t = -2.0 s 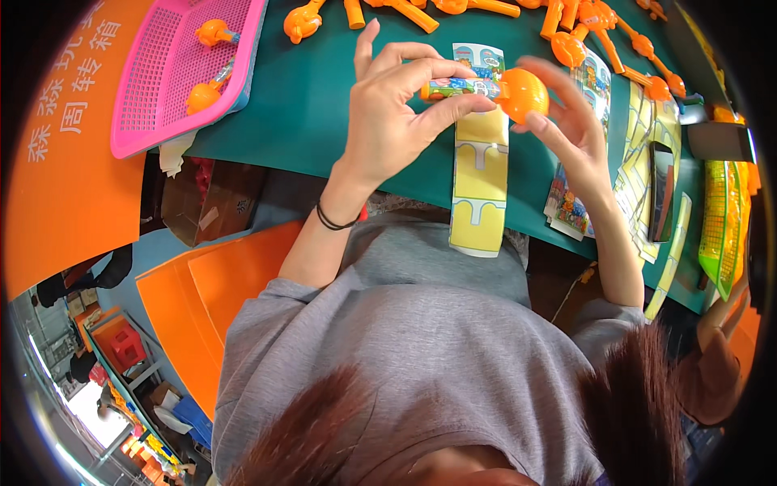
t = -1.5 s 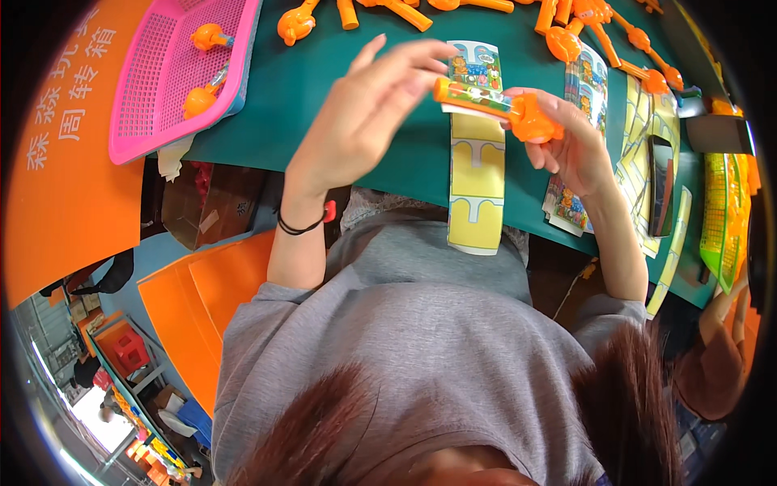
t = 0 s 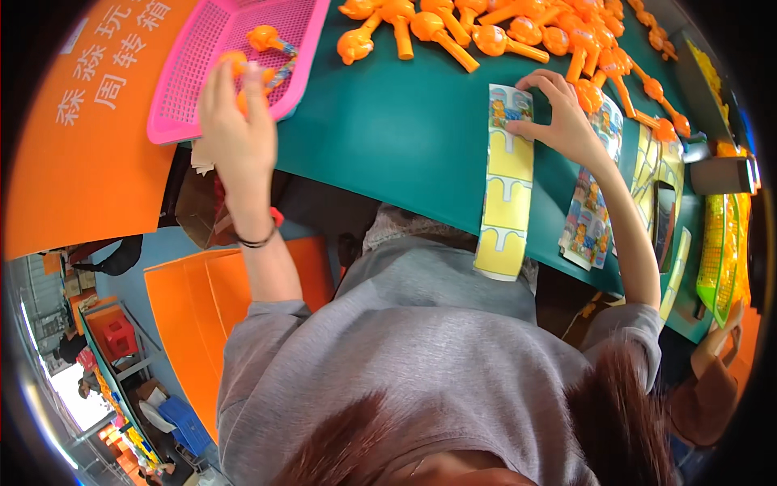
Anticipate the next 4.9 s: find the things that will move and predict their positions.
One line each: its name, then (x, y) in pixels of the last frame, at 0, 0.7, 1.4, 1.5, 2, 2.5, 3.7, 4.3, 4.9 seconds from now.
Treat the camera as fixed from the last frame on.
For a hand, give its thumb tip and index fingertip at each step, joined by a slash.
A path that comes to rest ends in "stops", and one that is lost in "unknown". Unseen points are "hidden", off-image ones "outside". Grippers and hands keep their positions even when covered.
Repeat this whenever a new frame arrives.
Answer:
orange cat-head toy stick: (589, 92) (589, 92) (589, 92) (589, 92) (589, 92) (589, 92) (572, 121) (562, 136) (560, 134)
yellow sticker backing strip: (509, 182) (530, 199) (518, 200) (516, 192) (498, 179) (500, 187) stops
cartoon cat sticker: (511, 107) (540, 130) (524, 134) (539, 118) (537, 100) (541, 127) (560, 174) stops
left hand: (258, 67)/(256, 68) (522, 158)/(528, 143) (517, 162)/(522, 146) (507, 159)/(511, 141) (517, 175)/(524, 148) (513, 134)/(515, 133) (518, 151)/(517, 148) (536, 166)/(531, 161) (536, 164)/(530, 158)
right hand: (522, 110)/(528, 77) (542, 150)/(546, 124) (542, 145)/(536, 135) (550, 128)/(544, 118) (551, 93)/(547, 89) (533, 162)/(540, 137) (606, 117)/(573, 89) (592, 124)/(559, 89) (592, 123)/(560, 89)

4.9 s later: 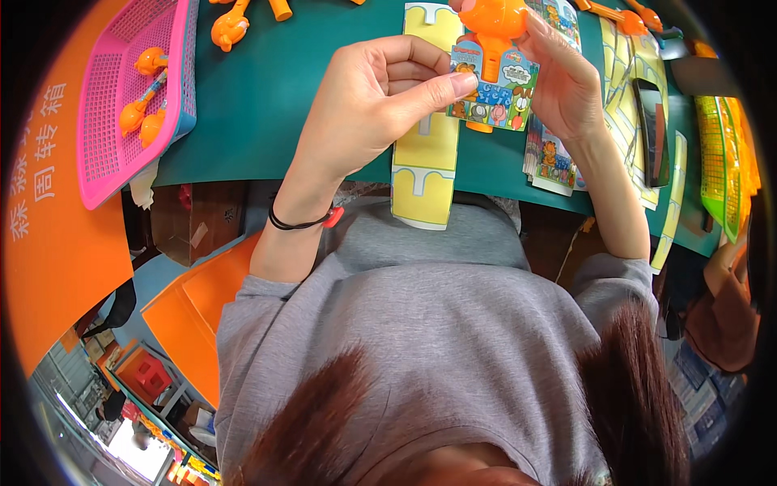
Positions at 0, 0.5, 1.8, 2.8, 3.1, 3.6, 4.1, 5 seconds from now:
orange cat-head toy stick: (492, 40) (495, 43) (490, 41) (495, 43) (498, 44) (496, 45) (496, 45) (478, 51)
cartoon cat sticker: (492, 90) (495, 93) (493, 90) (497, 89) (499, 91) (495, 92) (497, 92) (465, 94)
left hand: (464, 85)/(458, 79) (471, 88)/(458, 82) (473, 83)/(458, 78) (479, 88)/(465, 79) (477, 89)/(464, 81) (470, 88)/(462, 80) (471, 90)/(462, 79) (498, 93)/(429, 19)
right hand: (530, 15)/outside (542, 25)/outside (523, 12)/outside (526, 11)/outside (529, 14)/outside (527, 11)/outside (544, 21)/outside (519, 56)/(502, 2)

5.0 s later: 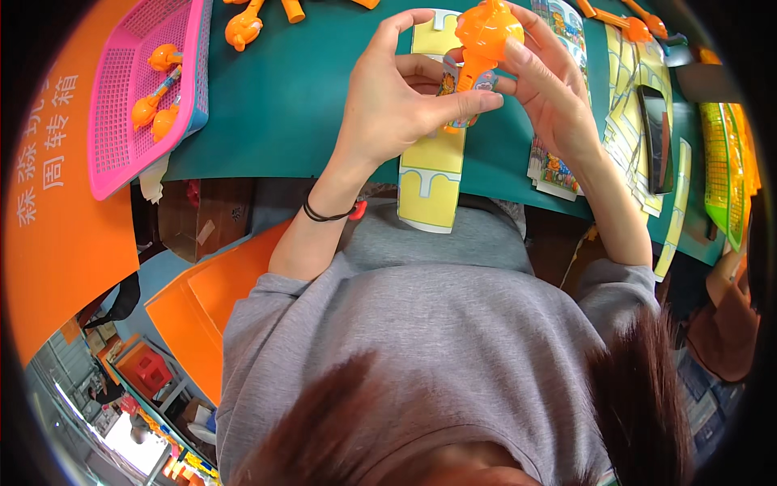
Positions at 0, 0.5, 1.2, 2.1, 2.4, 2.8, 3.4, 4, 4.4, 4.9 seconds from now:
orange cat-head toy stick: (481, 55) (495, 52) (474, 59) (480, 70) (477, 84) (467, 84) (137, 113) stops
yellow sticker backing strip: (435, 136) (435, 136) (435, 136) (435, 136) (435, 136) (435, 136) (435, 136) (619, 119) (640, 150) (639, 141)
cartoon cat sticker: (469, 97) (438, 52) (424, 37) (433, 65) (441, 81) (419, 90) (126, 88) hidden hidden hidden
left hand: (501, 96)/(435, 24) (439, 81)/(390, 25) (428, 45)/(385, 29) (405, 72)/(409, 31) (430, 86)/(445, 65) (450, 101)/(445, 91) (364, 37)/(346, 6) (640, 54)/(629, 42) (670, 76)/(670, 48) (526, 175)/(540, 153)
right hand: (521, 59)/(505, 7) (511, 68)/(499, 18) (518, 49)/(484, 47) (518, 33)/(481, 54) (507, 43)/(476, 60) (479, 69)/(449, 67) (585, 73)/(601, 38) (657, 141)/(683, 144) (649, 143)/(673, 141) (586, 144)/(588, 120)

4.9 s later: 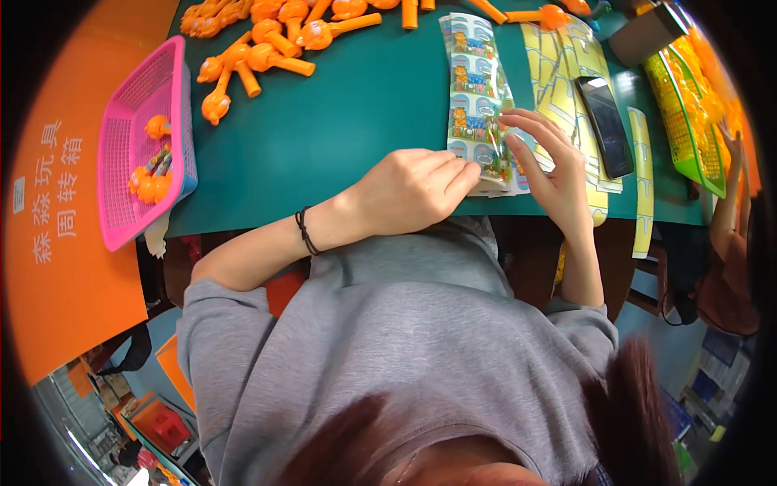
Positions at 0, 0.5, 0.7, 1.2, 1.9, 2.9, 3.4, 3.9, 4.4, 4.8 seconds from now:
orange cat-head toy stick: outside outside outside outside outside outside outside outside (433, 3) (414, 72)
strip of cartoon stickers: (477, 103) (371, 125) (357, 131) (366, 122) (362, 117) stops
cartoon cat sticker: (481, 160) (401, 177) (392, 178) (399, 162) (396, 158) (394, 157) (473, 89) (372, 114) (341, 46) (347, 63)
cartoon cat sticker: (476, 119) (387, 128) (372, 137) (376, 123) (373, 120) (369, 121) (369, 121) (364, 124) (359, 128) (359, 128)
left hand: (461, 189)/(467, 165) (361, 212)/(370, 206) (369, 214)/(382, 212) (378, 197)/(389, 186) (380, 193)/(391, 195) (364, 207)/(363, 196) (388, 193)/(391, 184) (340, 141)/(340, 138) (386, 118)/(337, 80) (375, 115)/(340, 90)
right hand: (512, 144)/(509, 122) (425, 188)/(397, 174) (415, 195)/(390, 179) (403, 196)/(394, 181) (399, 179)/(386, 167) (391, 170)/(389, 163) (445, 93)/(441, 88) outside outside (438, 45)/(403, 38)

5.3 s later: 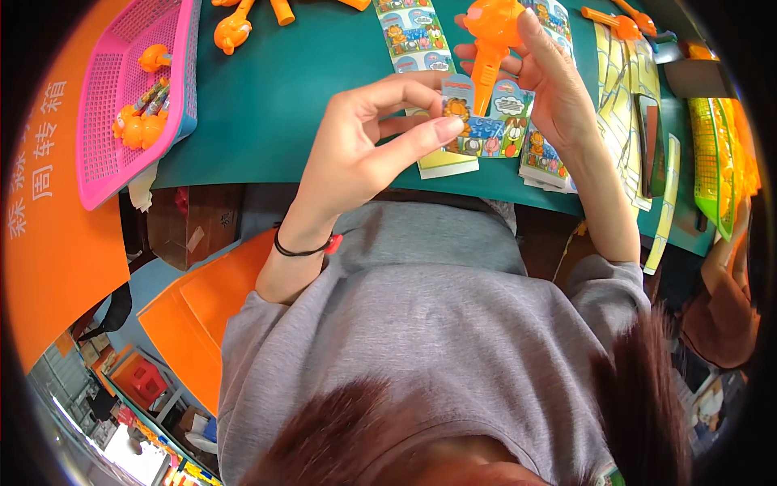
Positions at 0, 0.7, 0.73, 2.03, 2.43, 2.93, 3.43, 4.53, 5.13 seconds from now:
orange cat-head toy stick: (492, 44) (488, 53) (488, 53) (481, 59) (470, 63) (472, 64) (482, 51) (454, 69) (465, 76)
cartoon cat sticker: (486, 122) (486, 101) (486, 101) (481, 107) (460, 109) (425, 71) (453, 49) (422, 52) (424, 80)
left hand: (447, 120)/(443, 110) (460, 109)/(454, 102) (460, 109)/(454, 102) (472, 124)/(447, 110) (476, 113)/(424, 47) (463, 83)/(403, 27) (420, 72)/(409, 72) (408, 56)/(396, 30) (437, 89)/(442, 62)
right hand: (529, 12)/(480, 8) (508, 17)/(470, 22) (508, 17)/(471, 23) (500, 22)/(470, 22) (501, 39)/(476, 34) (482, 76)/(476, 26) (500, 54)/(486, 31) (492, 47)/(446, 58) (504, 44)/(457, 61)

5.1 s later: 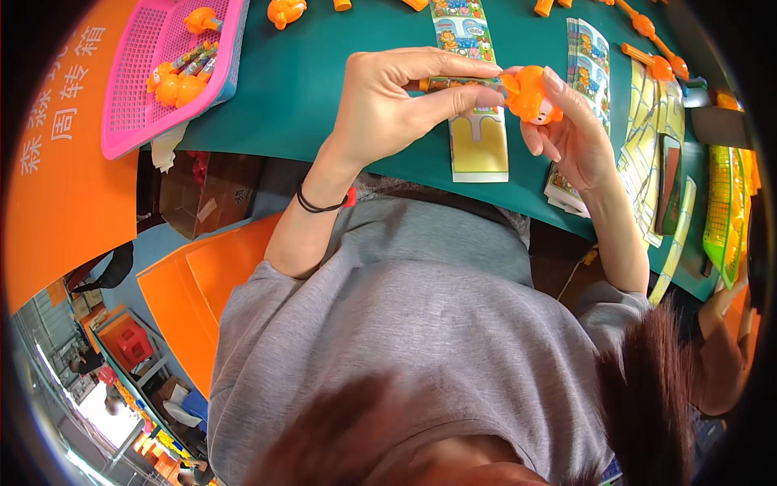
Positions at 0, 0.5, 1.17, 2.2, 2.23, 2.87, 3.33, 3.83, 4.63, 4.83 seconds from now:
orange cat-head toy stick: (507, 90) (502, 102) (185, 32) stops
strip of cartoon stickers: (469, 75) (469, 75) (468, 74) (470, 72) (468, 73) (467, 95) (467, 97) (476, 97) (487, 98) (487, 98)
cartoon cat sticker: (467, 87) (460, 106) (189, 14) stops
cartoon cat sticker: (463, 85) (463, 85) (463, 85) (466, 90) (464, 90) (465, 110) (462, 109) (467, 107) (447, 50) (474, 47)
left hand: (484, 97)/(492, 72) (485, 114)/(478, 104) (405, 112)/(401, 123) (449, 142)/(449, 138) (453, 144)/(455, 141) (453, 148)/(463, 137) (453, 140)/(461, 136) (479, 169)/(487, 154) (424, 66)/(427, 62) (461, 89)/(448, 54)
right hand: (550, 66)/(502, 74) (516, 112)/(494, 72) (470, 193)/(469, 183) (499, 166)/(483, 146) (499, 167)/(483, 147) (479, 144)/(472, 123) (479, 127)/(473, 115) (481, 115)/(480, 110) outside outside

